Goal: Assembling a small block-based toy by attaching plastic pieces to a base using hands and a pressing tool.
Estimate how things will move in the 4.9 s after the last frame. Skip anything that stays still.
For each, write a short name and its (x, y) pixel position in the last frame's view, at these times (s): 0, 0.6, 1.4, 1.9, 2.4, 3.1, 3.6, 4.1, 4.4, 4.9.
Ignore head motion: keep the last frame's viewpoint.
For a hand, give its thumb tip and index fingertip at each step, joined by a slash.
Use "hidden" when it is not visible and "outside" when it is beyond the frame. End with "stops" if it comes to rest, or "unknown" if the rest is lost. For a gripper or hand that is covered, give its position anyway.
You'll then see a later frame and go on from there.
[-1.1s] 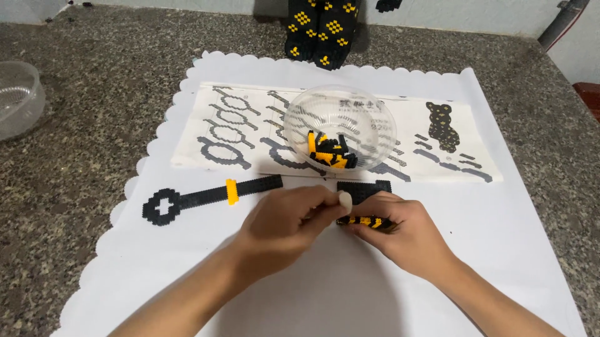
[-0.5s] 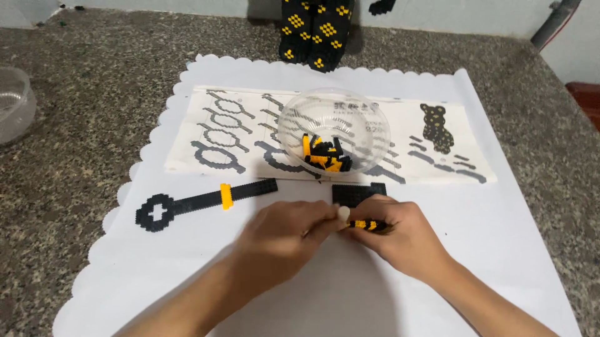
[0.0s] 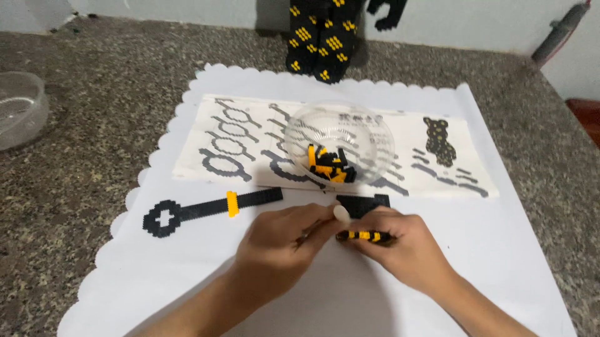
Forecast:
white plastic pressing tool: (341, 215) (346, 219) (322, 207) (327, 215) (328, 222) (327, 222) (327, 222) (239, 244) stops
left hand: (337, 224)/(337, 220) (342, 228)/(338, 223) (323, 220)/(321, 232) (326, 228)/(328, 219) (326, 232)/(325, 238) (326, 231)/(326, 236) (327, 231)/(324, 238) (328, 235)/(330, 237) (334, 242)/(336, 247) (329, 244)/(336, 249)
right hand: (350, 240)/(344, 228) (348, 240)/(349, 234) (351, 241)/(344, 228) (350, 241)/(345, 227) (351, 239)/(345, 227) (351, 240)/(345, 228) (351, 241)/(346, 229) (357, 249)/(353, 234) stops

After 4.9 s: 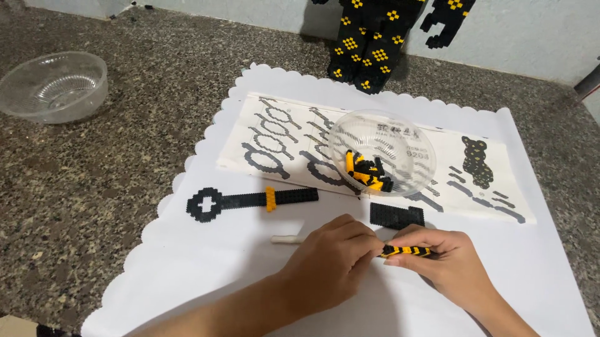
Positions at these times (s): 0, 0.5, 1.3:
left hand: (369, 251)/(375, 257) (370, 249)/(377, 256) (380, 244)/(391, 226)
right hand: (388, 261)/(385, 246) (388, 263)/(385, 248) (412, 247)/(393, 225)

